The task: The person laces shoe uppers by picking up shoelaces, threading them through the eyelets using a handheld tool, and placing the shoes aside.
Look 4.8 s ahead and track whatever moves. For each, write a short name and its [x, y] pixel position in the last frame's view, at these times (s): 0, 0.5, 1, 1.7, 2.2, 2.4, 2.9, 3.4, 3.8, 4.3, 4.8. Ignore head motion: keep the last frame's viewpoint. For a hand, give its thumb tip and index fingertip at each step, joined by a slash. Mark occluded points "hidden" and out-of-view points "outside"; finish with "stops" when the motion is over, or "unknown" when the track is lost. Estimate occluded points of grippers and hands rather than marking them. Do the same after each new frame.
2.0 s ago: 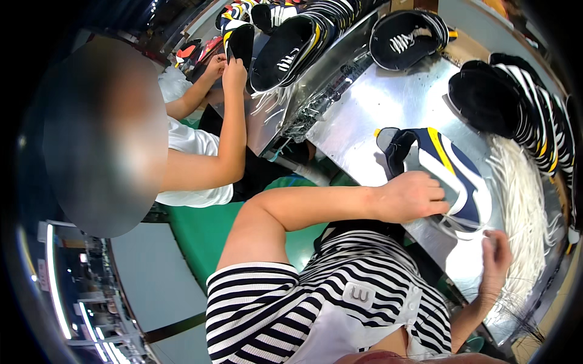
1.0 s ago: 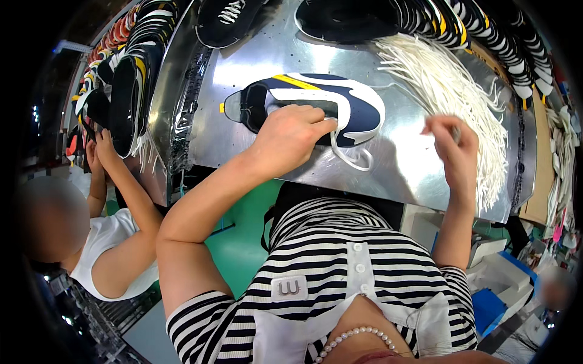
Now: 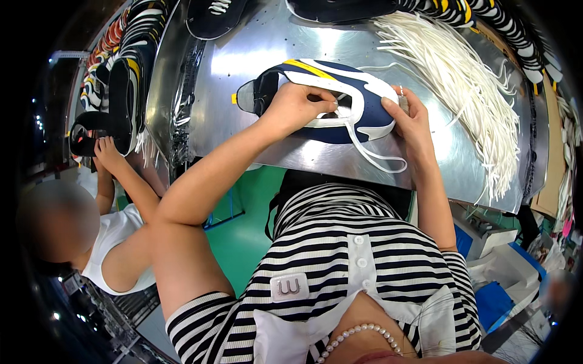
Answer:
navy, white and yellow shoe upper: [321, 100] [374, 112] [373, 110] [346, 119] [357, 114] [357, 113] [351, 112] [347, 124] [347, 118] [352, 112] [339, 107]
white shoelace: [364, 153] [280, 93] [395, 129] [376, 132] [379, 132] [378, 132] [374, 135] [377, 127] [373, 122] [371, 119] [353, 113]
small lacing awl tool: [403, 103] [439, 122] [458, 124] [391, 116] [402, 125] hidden hidden hidden [387, 81] [376, 148] hidden
left hand: [333, 107]/[332, 104] [180, 78]/[178, 76] [352, 101]/[351, 93] [365, 98]/[359, 116] [365, 109]/[355, 109] [363, 110]/[356, 111] [354, 111]/[353, 126] [348, 139]/[353, 137] [348, 146]/[350, 141] [352, 136]/[344, 123] [350, 137]/[346, 129]
right hand: [384, 98]/[383, 91] [425, 114]/[416, 103] [440, 112]/[437, 102] [373, 114]/[378, 100] [387, 120]/[394, 110] [387, 118]/[387, 117] [387, 112]/[388, 107] [374, 90]/[377, 83] [387, 82]/[386, 73] [376, 150]/[377, 139] [351, 129]/[357, 126]

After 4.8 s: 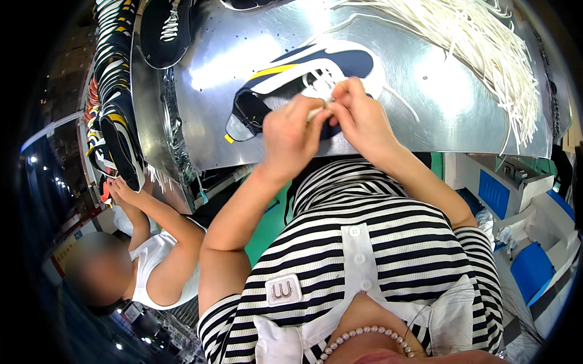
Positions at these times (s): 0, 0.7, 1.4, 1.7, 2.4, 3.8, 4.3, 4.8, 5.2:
navy, white and yellow shoe upper: [305, 86] [305, 99] [308, 114] [310, 113] [312, 119] [315, 114] [317, 107] [314, 69] [299, 86]
white shoelace: [326, 86] [334, 97] [350, 140] [354, 145] [356, 121] [350, 115] [342, 108] [352, 76] [341, 88]
small lacing awl tool: hidden hidden [353, 119] [359, 116] [343, 79] [381, 90] [378, 132] hidden hidden
left hand: [330, 113]/[321, 106] [329, 132]/[326, 113] [334, 151]/[337, 144] [330, 153]/[336, 146] [330, 112]/[306, 88] [313, 109]/[307, 88] [339, 142]/[326, 122] [342, 111]/[335, 96] [328, 96]/[324, 86]
right hand: [331, 103]/[338, 98] [345, 113]/[351, 104] [348, 124]/[345, 114] [350, 136]/[355, 130] [324, 99]/[330, 95] [366, 92]/[370, 81] [376, 131]/[379, 124] [361, 96]/[368, 107] [361, 175]/[365, 171]

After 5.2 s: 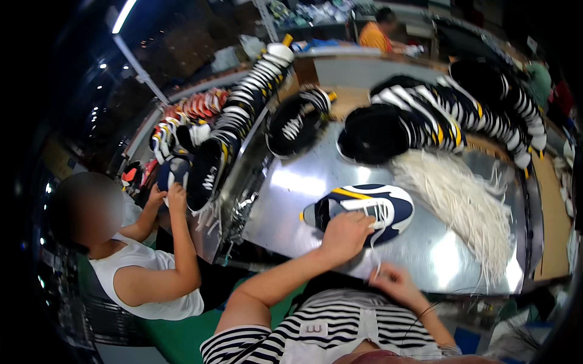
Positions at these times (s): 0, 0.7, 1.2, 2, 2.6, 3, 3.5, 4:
navy, white and yellow shoe upper: [360, 211] [360, 212] [358, 212] [359, 209] [362, 220] [353, 224] [360, 221] [353, 226]
white shoelace: [379, 223] [379, 211] [377, 210] [377, 212] [378, 231] [368, 243] [382, 226] [377, 233]
small lacing awl tool: hidden [395, 217] [390, 220] [387, 231] [418, 223] [415, 224] [411, 225] [406, 227]
left hand: [370, 225]/[370, 218] [369, 223]/[366, 217] [374, 226]/[367, 217] [375, 224]/[367, 219] [370, 240]/[368, 235] [368, 240]/[365, 237] [365, 243]/[365, 237] [364, 228]/[356, 207]
right hand: [371, 281]/[372, 281] [379, 216]/[381, 211] [376, 219]/[380, 217] [385, 233]/[389, 231] [402, 233]/[406, 222] [372, 230]/[372, 224] [455, 152]/[454, 144] [395, 235]/[393, 227]

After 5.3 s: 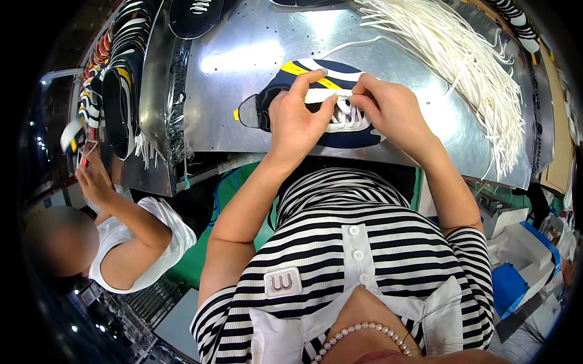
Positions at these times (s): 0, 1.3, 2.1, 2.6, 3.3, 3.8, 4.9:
navy, white and yellow shoe upper: [314, 103] [332, 103] [331, 95] [329, 97] [328, 91] [332, 99] [181, 29]
white shoelace: [344, 112] [343, 109] [350, 101] [348, 92] [346, 93] [357, 101] [181, 31]
small lacing awl tool: hidden [354, 101] [370, 128] [364, 106] [349, 120] hidden [338, 53]
left hand: [332, 100]/[321, 78] [337, 99]/[327, 74] [327, 130]/[323, 113] [338, 117]/[327, 106] [336, 124]/[334, 109] [341, 132]/[338, 119] outside
right hand: [354, 98]/[359, 93] [348, 101]/[342, 94] [350, 129]/[352, 126] [341, 102]/[339, 102] [350, 120]/[355, 120] [372, 80]/[374, 68] [336, 68]/[334, 57]

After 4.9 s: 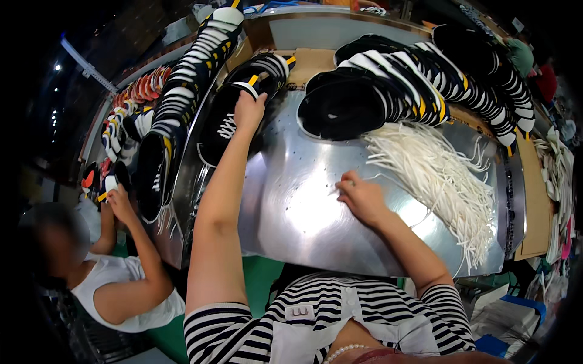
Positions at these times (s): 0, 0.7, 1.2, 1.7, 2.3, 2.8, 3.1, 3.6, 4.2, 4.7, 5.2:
navy, white and yellow shoe upper: [228, 126] [249, 101] stops
white shoelace: [227, 127] [250, 97] stops
small lacing awl tool: [346, 185] [346, 223] [319, 327] [357, 202] [353, 206] [350, 210] [345, 209] [356, 222] [364, 207] [369, 195] [360, 227]
navy, white and yellow shoe upper: [342, 109] [344, 112] [306, 211] [318, 211] [299, 194] [315, 209] [316, 208] [321, 215] [313, 238] [311, 216] [305, 212]
white shoelace: [375, 176] [392, 197] [392, 283] [346, 214] [378, 240] [330, 219] [336, 225] [339, 225] [335, 231] [330, 231] [330, 236]
left hand: [268, 95]/[250, 90] [306, 113]/[295, 107] [358, 228]/[362, 211] [306, 194]/[294, 193] [305, 181]/[295, 189] [327, 204]/[331, 201] [326, 202]/[329, 198] [330, 206]/[330, 202] [331, 232]/[331, 225] [322, 216]/[317, 206] [315, 232]/[312, 223]
right hand: [343, 198]/[343, 188] [335, 239]/[332, 229] [318, 335]/[302, 325] [346, 200]/[342, 203] [481, 238]/[481, 230] [337, 209]/[335, 210] [331, 207]/[332, 209] [348, 217]/[348, 212] [341, 223]/[343, 216] [347, 204]/[355, 188] [343, 221]/[346, 219]

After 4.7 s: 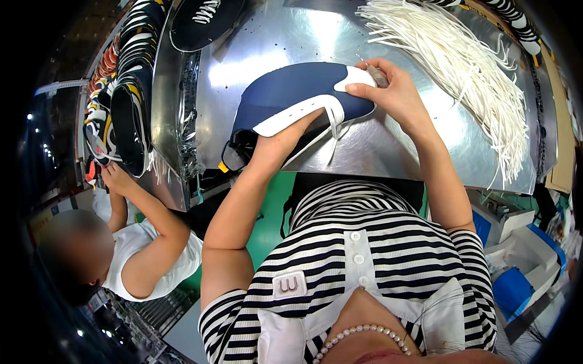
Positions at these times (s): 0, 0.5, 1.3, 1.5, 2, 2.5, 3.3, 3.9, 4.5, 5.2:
small lacing awl tool: [377, 76] [372, 116] [366, 138] [410, 192] [383, 109] [371, 79] hidden hidden [407, 87] [401, 98]
navy, white and yellow shoe upper: [301, 107] [294, 103] [291, 80] [252, 54] [309, 111] [311, 111] [315, 111] [315, 118] [319, 96] [321, 103]
white shoelace: [333, 126] [335, 132] [327, 94] [336, 93] [366, 122] [356, 117] [362, 128] [354, 114] [361, 153] [355, 152]
left hand: [319, 108]/[313, 98] [315, 130]/[310, 120] [308, 107]/[300, 87] [271, 80]/[260, 59] [324, 130]/[326, 120] [344, 132]/[332, 122] [343, 117]/[334, 113] [344, 136]/[345, 124] [329, 128]/[329, 123] [329, 108]/[328, 106]
right hand: [349, 88]/[358, 70] [347, 110]/[351, 108] [353, 147]/[361, 149] [397, 197]/[401, 193] [363, 120]/[358, 116] [346, 79]/[346, 79] [364, 138]/[368, 125] [350, 131]/[359, 116] [375, 100]/[386, 81] [377, 98]/[386, 90]

